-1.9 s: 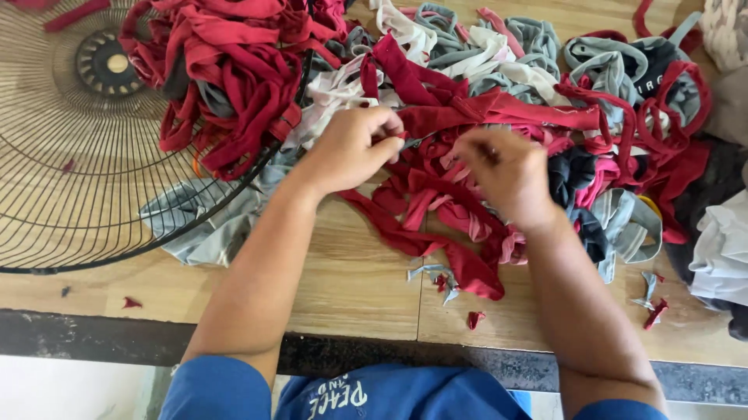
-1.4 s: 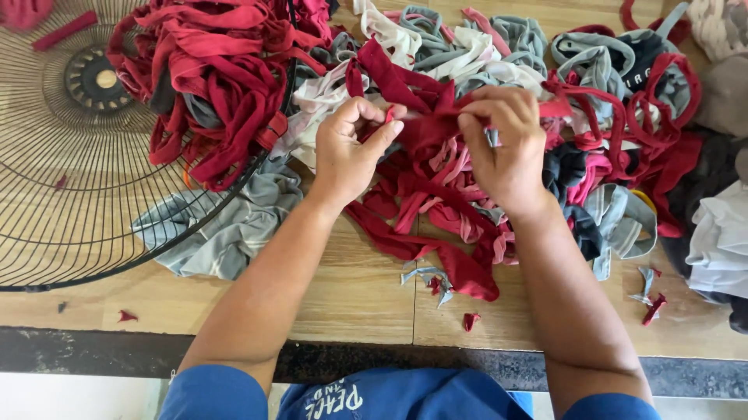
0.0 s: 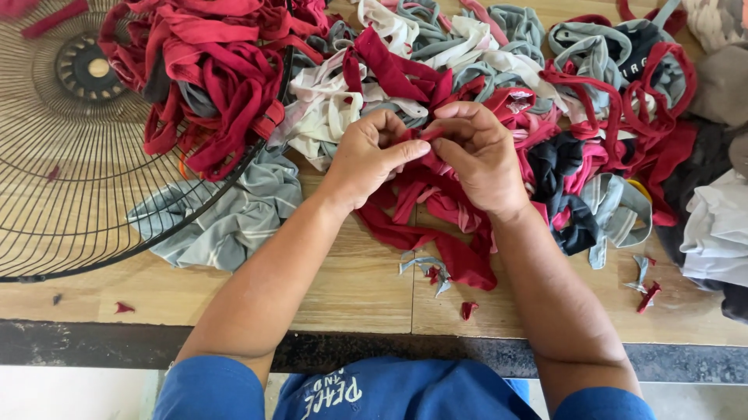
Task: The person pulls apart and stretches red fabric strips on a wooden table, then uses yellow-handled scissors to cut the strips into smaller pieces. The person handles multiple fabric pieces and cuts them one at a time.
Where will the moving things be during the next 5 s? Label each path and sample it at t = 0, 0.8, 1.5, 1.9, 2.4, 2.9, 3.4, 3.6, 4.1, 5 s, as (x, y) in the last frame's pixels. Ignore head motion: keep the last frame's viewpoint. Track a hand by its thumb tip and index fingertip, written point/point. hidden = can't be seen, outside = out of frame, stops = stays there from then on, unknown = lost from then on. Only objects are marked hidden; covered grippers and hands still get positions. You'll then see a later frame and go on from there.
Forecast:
wide red fabric strip: (430, 142) (430, 142) (434, 143) (432, 142) (422, 149) (416, 149) (415, 149) (413, 149) (416, 146) (415, 142)
left hand: (423, 147)/(409, 143) (420, 128)/(401, 137) (428, 141)/(405, 144) (432, 142)/(406, 148) (417, 135)/(396, 144) (413, 134)/(393, 136) (423, 159)/(407, 152) (423, 160)/(405, 154) (423, 156)/(404, 153) (407, 125)/(409, 125)
right hand: (434, 144)/(441, 113) (429, 149)/(442, 121) (435, 132)/(447, 103) (425, 142)/(439, 119) (416, 143)/(420, 137) (429, 146)/(418, 132) (430, 160)/(431, 146) (426, 148)/(434, 139) (431, 151)/(435, 144) (422, 162)/(427, 153)

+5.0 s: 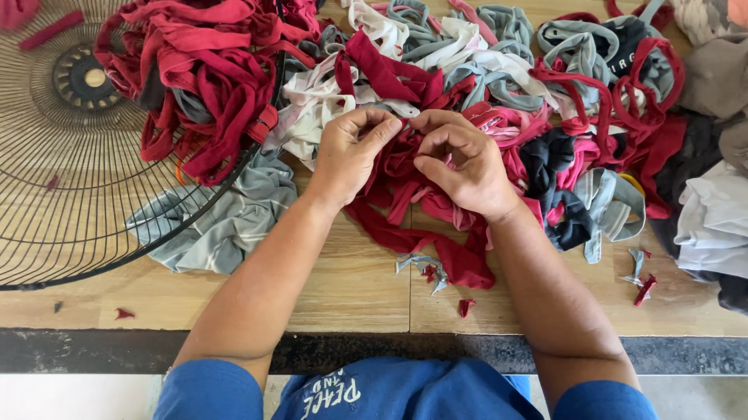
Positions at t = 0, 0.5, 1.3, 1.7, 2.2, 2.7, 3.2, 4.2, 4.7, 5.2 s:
wide red fabric strip: (406, 140) (410, 142) (535, 164) (577, 147) (532, 132) (422, 102) (342, 116) (347, 107) (438, 116) (435, 124)
left hand: (397, 124)/(400, 124) (404, 148)/(405, 136) (535, 164)/(539, 154) (554, 143)/(560, 141) (480, 120)/(488, 115) (408, 90)/(412, 84) (332, 84)/(333, 76) (301, 77)/(302, 65) (410, 113)/(412, 102) (441, 127)/(435, 122)
right hand: (414, 160)/(418, 151) (416, 152)/(421, 143) (544, 161)/(552, 163) (627, 137)/(637, 136) (617, 122)/(627, 125) (409, 141)/(413, 131) (357, 190)/(357, 180) (419, 142)/(417, 132) (467, 129)/(465, 109) (449, 128)/(447, 114)

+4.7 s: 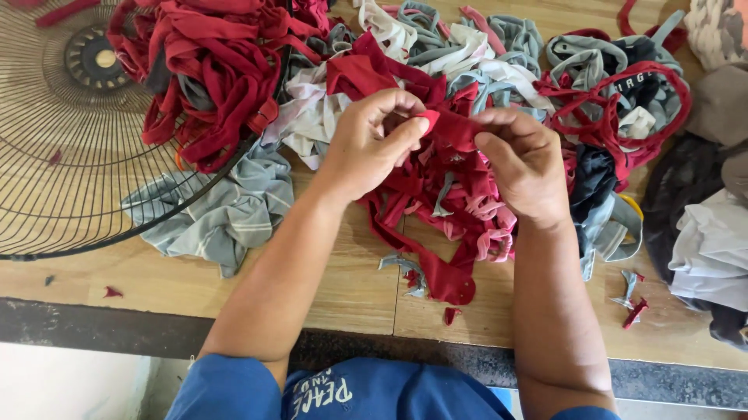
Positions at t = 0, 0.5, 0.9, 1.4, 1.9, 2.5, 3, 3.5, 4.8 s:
wide red fabric strip: (450, 128) (447, 136) (446, 134) (438, 117) (442, 118) (442, 117) (439, 118) (442, 121) (452, 150)
left hand: (423, 124)/(426, 113) (453, 140)/(447, 134) (444, 128)/(435, 122) (431, 118)/(426, 116) (425, 123)/(421, 124) (425, 119)/(416, 119) (432, 125)/(421, 124) (433, 128)/(420, 126) (427, 131)/(406, 132)
right hand: (477, 143)/(477, 123) (460, 140)/(459, 127) (478, 123)/(471, 104) (441, 133)/(461, 122) (467, 123)/(464, 125) (467, 128)/(465, 120) (451, 138)/(452, 128) (462, 134)/(455, 116) (469, 144)/(458, 137)

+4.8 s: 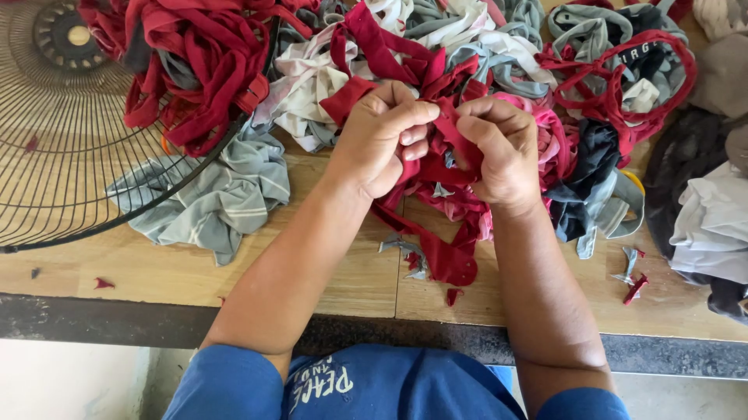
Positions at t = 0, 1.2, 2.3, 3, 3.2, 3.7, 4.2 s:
wide red fabric strip: (453, 131) (452, 121) (454, 129) (465, 120) (456, 126) (444, 143) (451, 135)
left hand: (427, 110)/(405, 111) (442, 117)/(430, 122) (446, 118)/(455, 108) (455, 123)/(466, 120) (445, 114)/(457, 115) (439, 134)/(443, 132) (446, 141)/(455, 122)
right hand: (471, 124)/(460, 116) (465, 134)/(460, 119) (458, 126)/(455, 133) (477, 120)/(476, 113) (464, 124)/(469, 120) (443, 152)/(446, 142) (455, 139)/(460, 128)

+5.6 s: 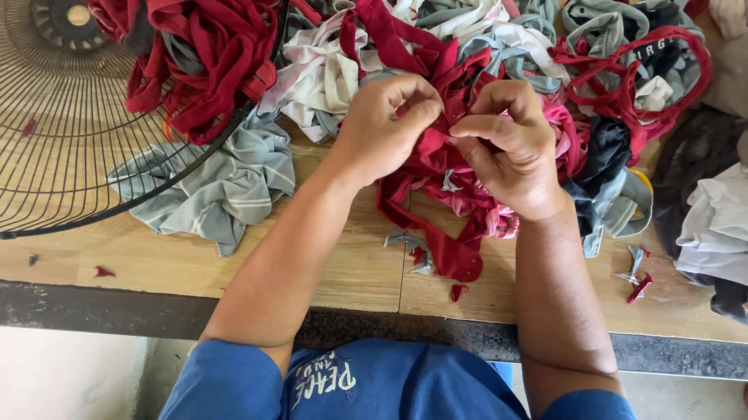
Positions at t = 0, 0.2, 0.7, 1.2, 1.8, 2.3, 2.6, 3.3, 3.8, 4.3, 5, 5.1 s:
wide red fabric strip: (444, 131) (442, 128) (446, 126) (456, 114) (454, 115) (422, 103) (512, 140) (483, 120) (510, 87) (530, 72) (517, 49) (521, 42)
left hand: (435, 110)/(442, 112) (426, 94)/(437, 99) (443, 107)/(447, 108) (448, 103)/(458, 101) (445, 101)/(451, 107) (381, 48)/(393, 47) (474, 149)/(466, 147) (418, 125)/(420, 128) (415, 92)/(408, 86) (450, 17)/(463, 56) (434, 12)/(429, 17) outside
right hand: (453, 138)/(451, 132) (454, 138)/(450, 132) (454, 124)/(454, 117) (466, 109)/(466, 113) (471, 101)/(463, 130) (443, 126)/(441, 158) (543, 77)/(550, 124) (538, 64)/(569, 105) (612, 67)/(616, 103) outside/(632, 41) (619, 3)/(632, 46) outside/(624, 48)

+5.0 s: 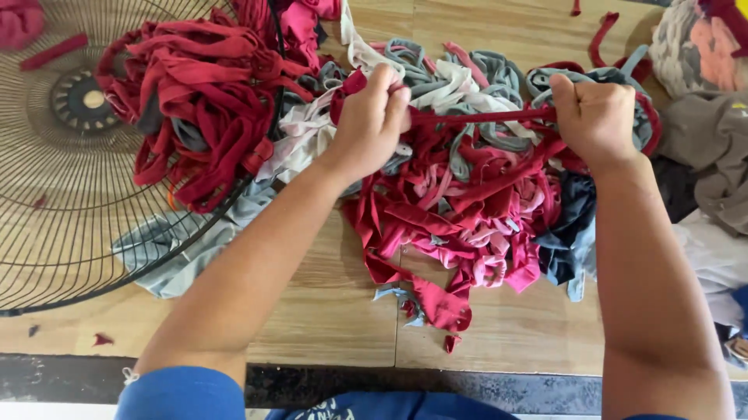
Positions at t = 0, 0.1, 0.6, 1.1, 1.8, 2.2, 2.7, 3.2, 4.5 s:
wide red fabric strip: (479, 117) (482, 113) (501, 117) (503, 130) (507, 153) (522, 155) (499, 164) (471, 124) (475, 137)
left hand: (406, 91)/(402, 95) (427, 78)/(420, 83) (487, 88)/(483, 87) (461, 147)/(456, 139) (472, 183)/(466, 178) (447, 174)/(443, 166) (489, 71)/(497, 49) (408, 86)/(400, 85) (452, 127)/(447, 126)
right hand: (560, 79)/(576, 112) (546, 74)/(568, 115) (523, 60)/(517, 114) (644, 28)/(614, 62) (611, 71)/(582, 75) (670, 80)/(647, 103) (497, 48)/(498, 61) (572, 74)/(575, 111) (496, 135)/(516, 87)

